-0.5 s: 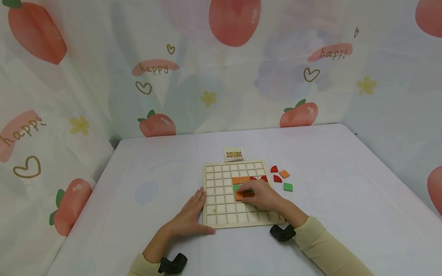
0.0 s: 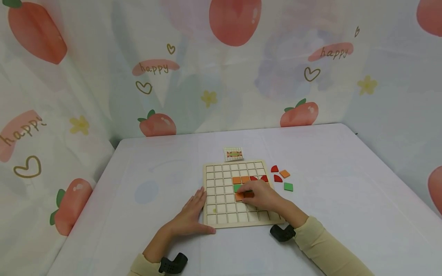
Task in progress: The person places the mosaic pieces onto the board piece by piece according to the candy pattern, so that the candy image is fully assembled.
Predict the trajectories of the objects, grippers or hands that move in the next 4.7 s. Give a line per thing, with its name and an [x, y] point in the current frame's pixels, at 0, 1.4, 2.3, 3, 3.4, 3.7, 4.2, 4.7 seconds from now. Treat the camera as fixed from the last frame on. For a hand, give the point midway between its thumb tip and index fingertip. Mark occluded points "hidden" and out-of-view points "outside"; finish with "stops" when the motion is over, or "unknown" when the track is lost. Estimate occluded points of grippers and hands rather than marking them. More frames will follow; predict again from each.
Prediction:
red quarter-circle tile: [275, 169] [275, 169] [275, 169] [275, 169] [275, 169] [275, 170] [265, 166] [248, 171]
right hand: [247, 197] [273, 179] [281, 169] [280, 167] [282, 168] [282, 168] [272, 166] [257, 169]

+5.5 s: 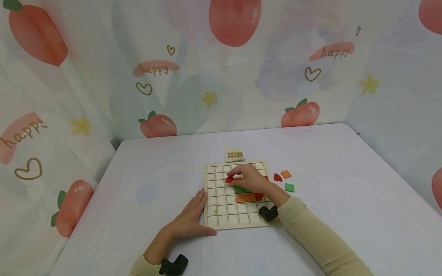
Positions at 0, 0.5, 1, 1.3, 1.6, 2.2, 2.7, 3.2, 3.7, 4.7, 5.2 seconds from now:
right hand: [236, 179] [236, 181] [236, 182] [235, 182] [235, 182] [235, 181] [235, 181] [246, 182] [266, 185] [283, 183] [290, 184]

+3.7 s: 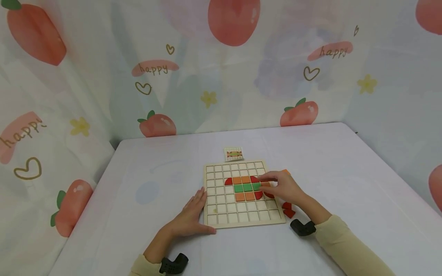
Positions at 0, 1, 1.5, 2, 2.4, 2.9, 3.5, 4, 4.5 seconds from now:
green square tile: [289, 186] [289, 186] [289, 186] [289, 186] [287, 185] [268, 185] [251, 188] [240, 190] [232, 190]
right hand: [266, 184] [282, 182] [290, 183] [294, 186] [293, 184] [274, 185] [257, 188] [246, 190] [238, 190]

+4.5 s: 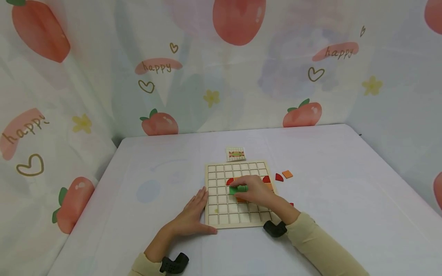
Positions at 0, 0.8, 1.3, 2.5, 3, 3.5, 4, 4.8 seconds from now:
right hand: [239, 191] [236, 191] [237, 189] [237, 190] [252, 193] [271, 195] [287, 199] [295, 203]

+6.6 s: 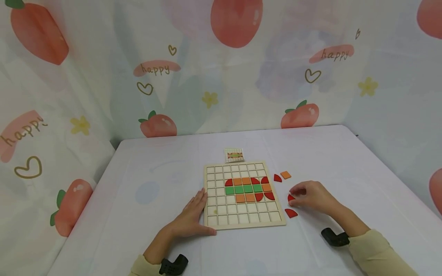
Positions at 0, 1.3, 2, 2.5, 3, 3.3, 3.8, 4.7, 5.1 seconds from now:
red quarter-circle tile: [291, 199] [274, 200] [253, 201] [237, 201] [232, 199] stops
right hand: [295, 198] [281, 200] [260, 201] [244, 202] [237, 199] [237, 199] [236, 199] [238, 199] [249, 196]

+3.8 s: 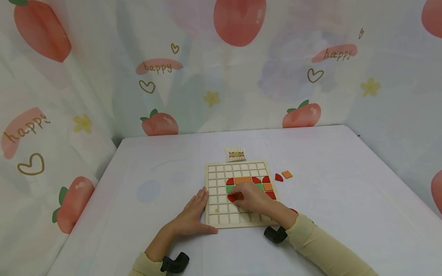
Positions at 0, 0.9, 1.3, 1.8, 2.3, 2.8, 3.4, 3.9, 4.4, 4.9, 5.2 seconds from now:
orange square tile: [287, 174] [287, 174] [287, 174] [287, 174] [287, 174] [287, 174] [287, 174] [287, 174] [274, 172] [254, 177] [240, 180]
right hand: [238, 198] [239, 198] [251, 196] [271, 188] [284, 180] [288, 175] [292, 173] [293, 173] [279, 172] [260, 177] [248, 180]

